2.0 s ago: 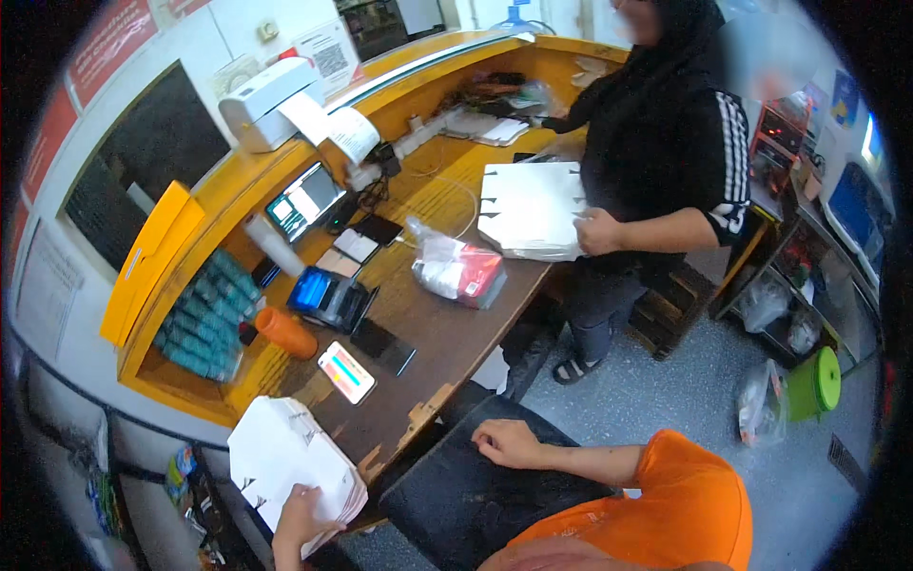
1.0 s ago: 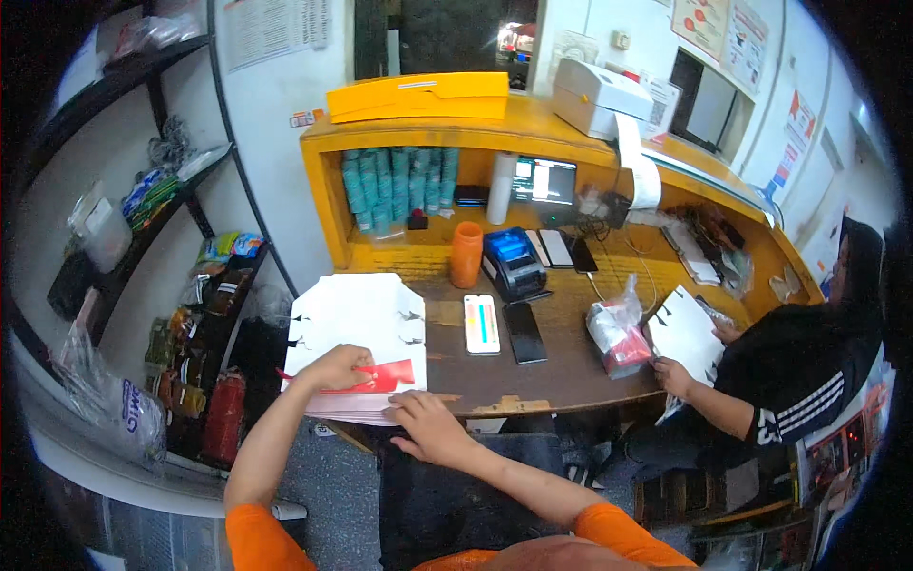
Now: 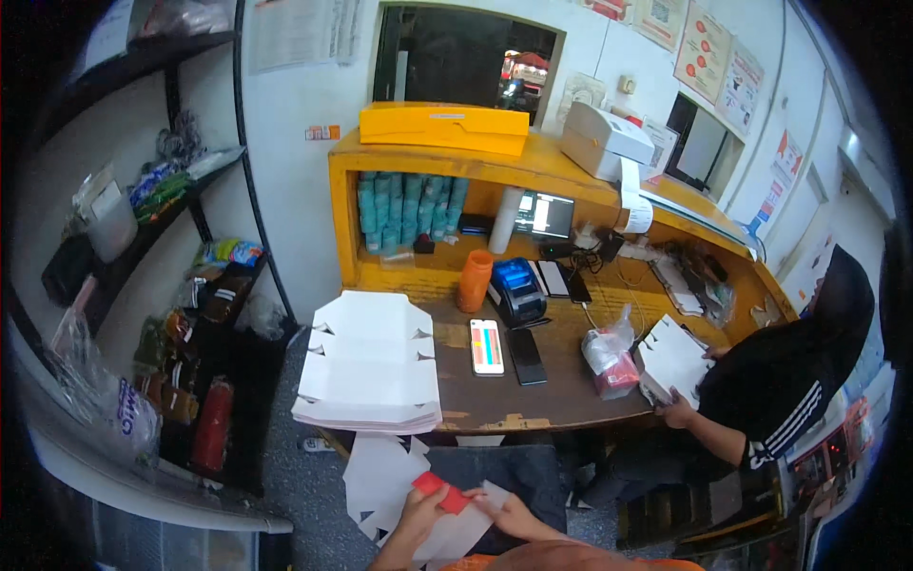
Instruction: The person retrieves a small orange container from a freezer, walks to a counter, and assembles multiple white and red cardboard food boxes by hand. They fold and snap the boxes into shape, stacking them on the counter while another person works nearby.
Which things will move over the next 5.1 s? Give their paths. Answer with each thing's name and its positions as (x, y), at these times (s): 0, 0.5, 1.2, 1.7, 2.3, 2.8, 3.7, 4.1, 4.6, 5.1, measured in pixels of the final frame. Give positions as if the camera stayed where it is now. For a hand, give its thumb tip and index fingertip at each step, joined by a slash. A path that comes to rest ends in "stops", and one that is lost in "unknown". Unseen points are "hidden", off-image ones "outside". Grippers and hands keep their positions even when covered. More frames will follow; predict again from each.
red and white cardboard food box: (411, 500) (410, 502) (444, 496) (449, 504) (466, 498) (473, 481) (494, 494) (493, 485) (481, 481) (484, 506)
left hand: (444, 487)/(451, 491) (456, 502)/(463, 500) (442, 506)/(437, 507) (467, 516)/(458, 497) (487, 492)/(493, 483) (507, 510)/(476, 471) (501, 522)/(494, 494) (491, 524)/(490, 492) (461, 511)/(439, 485) (473, 518)/(462, 529)
right hand: (478, 500)/(467, 493) (470, 508)/(478, 508) (511, 490)/(504, 482) (488, 527)/(492, 518) (490, 503)/(487, 502) (502, 478)/(490, 475) (493, 460)/(486, 472) (486, 485)/(485, 480) (519, 485)/(518, 483) (510, 509)/(501, 504)

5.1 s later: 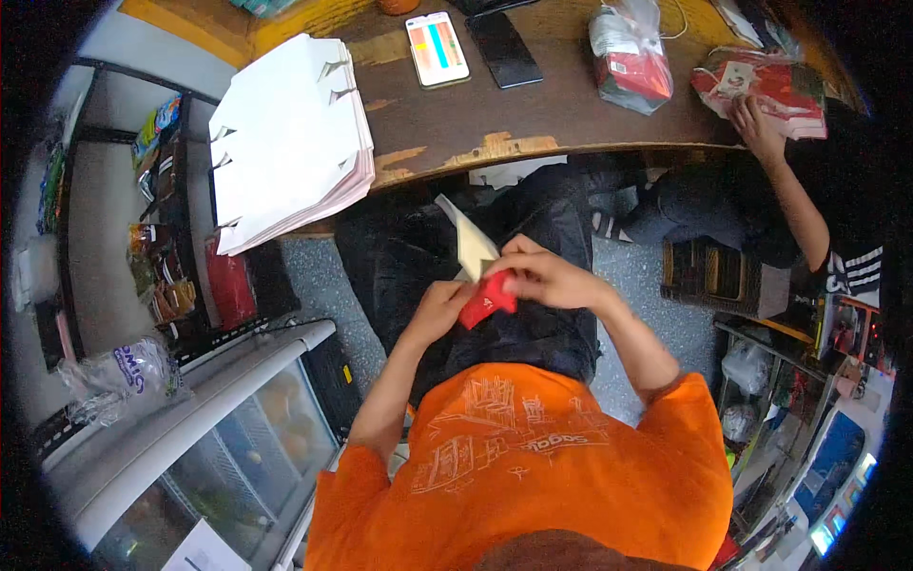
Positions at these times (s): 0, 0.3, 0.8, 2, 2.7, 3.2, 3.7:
red and white cardboard food box: (482, 274) (478, 276) (480, 275) (499, 284) (498, 287) (490, 275) (491, 280)
left hand: (475, 289)/(467, 303) (480, 299)/(476, 307) (477, 296)/(471, 299) (461, 261)/(457, 246) (476, 297)/(461, 267) (426, 278)/(431, 257) (418, 275)/(448, 272)
right hand: (511, 282)/(499, 273) (495, 279)/(483, 259) (493, 279)/(483, 262) (552, 278)/(531, 261) (542, 259)/(549, 213) (548, 251)/(525, 258) (533, 261)/(522, 274)

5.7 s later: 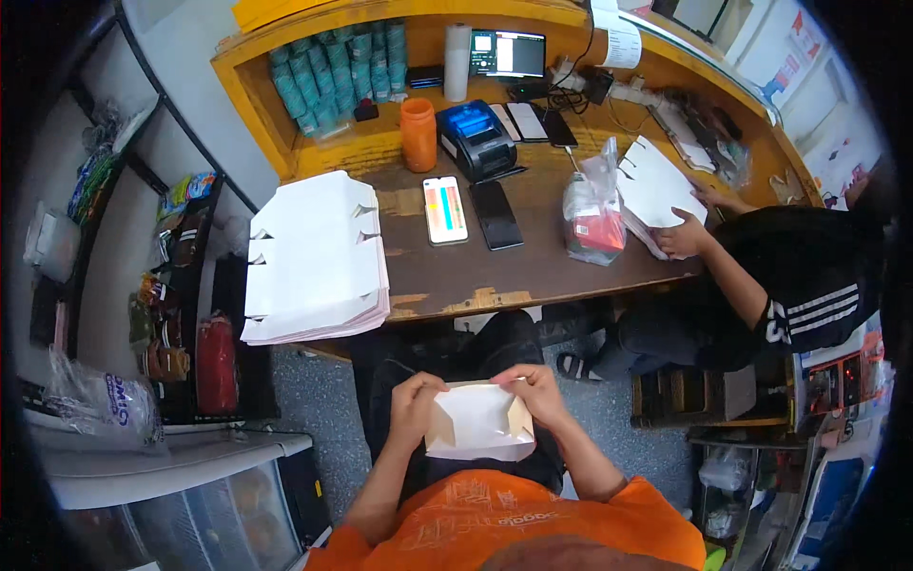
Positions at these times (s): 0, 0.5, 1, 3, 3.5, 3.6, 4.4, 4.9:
red and white cardboard food box: (479, 421) (477, 419) (483, 323) (507, 249) stops
left hand: (435, 383)/(444, 388) (435, 381)/(430, 359) (377, 334)/(377, 308) unknown
right hand: (503, 383)/(493, 383) (502, 379)/(499, 353) (532, 344)/(533, 329) unknown

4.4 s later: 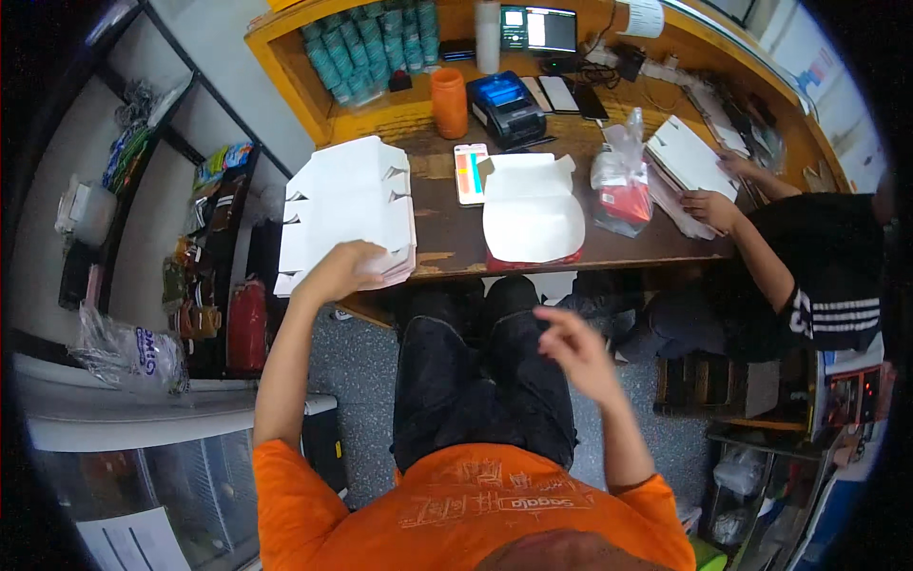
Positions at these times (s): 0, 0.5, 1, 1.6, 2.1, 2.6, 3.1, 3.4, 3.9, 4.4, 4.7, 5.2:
red and white cardboard food box: (347, 211) (344, 210) (339, 209) (312, 206) (404, 372) (421, 367) (322, 415) (330, 457) (428, 365) (412, 356) (414, 350) (413, 347)
flat white cardboard box blank: hidden hidden hidden hidden hidden hidden (393, 417) (335, 225) (363, 195) stops
left hand: (381, 282)/(381, 253) (393, 252)/(394, 244) (351, 219)/(349, 240) (281, 281)/(286, 283) (444, 359)/(447, 368) (449, 366)/(455, 360) (318, 433)/(327, 419) (294, 449)/(293, 430) (467, 379)/(468, 382) (465, 371)/(467, 372) (460, 373)/(459, 365) (460, 376)/(453, 363)
right hand: (545, 341)/(540, 313) (527, 364)/(528, 360) (478, 358)/(474, 343) (363, 337)/(372, 268) (477, 399)/(469, 377) (504, 348)/(477, 369) (402, 393)/(385, 382) (392, 245)/(401, 218) (467, 393)/(468, 384) (467, 370)/(463, 369) (470, 357)/(461, 367) (464, 368)/(460, 368)

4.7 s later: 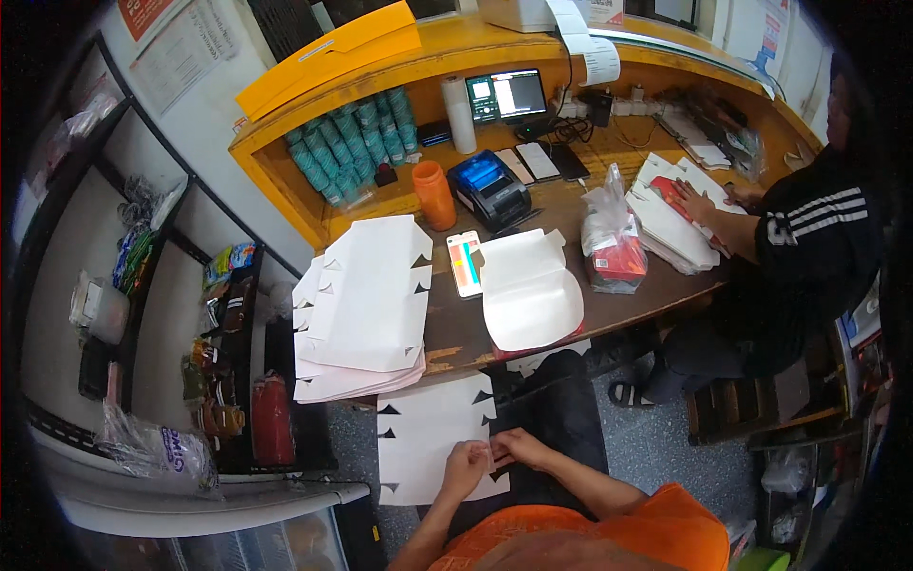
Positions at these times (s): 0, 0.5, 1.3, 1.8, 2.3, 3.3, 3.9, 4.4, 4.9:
left hand: (485, 454)/(483, 447) (486, 457)/(478, 446) (484, 450)/(481, 436) (481, 452)/(477, 438) (488, 457)/(479, 440) (478, 438)/(471, 433) (454, 427)/(454, 427) (479, 443)/(487, 438) (491, 482)/(504, 460)
right hand: (493, 438)/(486, 448) (489, 449)/(486, 448) (494, 448)/(486, 444) (491, 450)/(485, 445) (489, 449)/(484, 449) (475, 442)/(477, 430) (504, 440)/(499, 431) (487, 445)/(492, 442) (526, 399)/(518, 408)

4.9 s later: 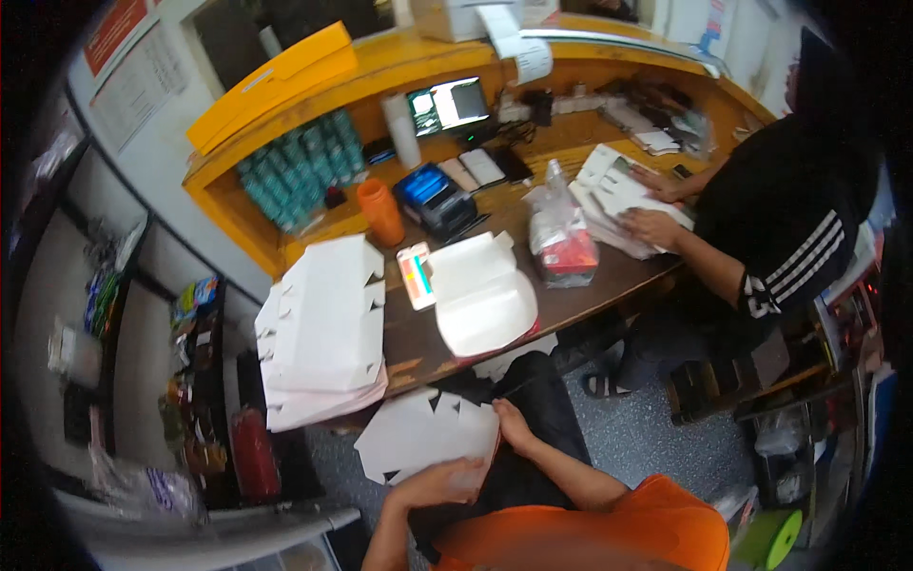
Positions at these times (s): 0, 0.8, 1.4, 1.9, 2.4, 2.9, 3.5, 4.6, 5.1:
red and white cardboard food box: (482, 297) (482, 297) (482, 297) (482, 297) (520, 249) (338, 296) stops
red and white cardboard food box: (428, 443) (433, 444) (424, 436) (439, 427) (454, 433) (469, 415) (444, 418) (479, 423) (481, 441)
left hand: (471, 488)/(481, 465) (468, 457)/(467, 444) (457, 438)/(457, 427) (461, 432)/(463, 419) (469, 437)/(473, 424) (472, 434)/(464, 416) (456, 426)/(453, 411) (501, 450)/(477, 415) (490, 475)/(484, 436)
right hand: (496, 402)/(489, 413) (481, 456)/(478, 449) (477, 444)/(474, 438) (488, 374)/(493, 349) (531, 313)/(537, 305) (371, 364)/(367, 336) (473, 436)/(475, 424) (477, 407)/(473, 406) (481, 420)/(477, 418)

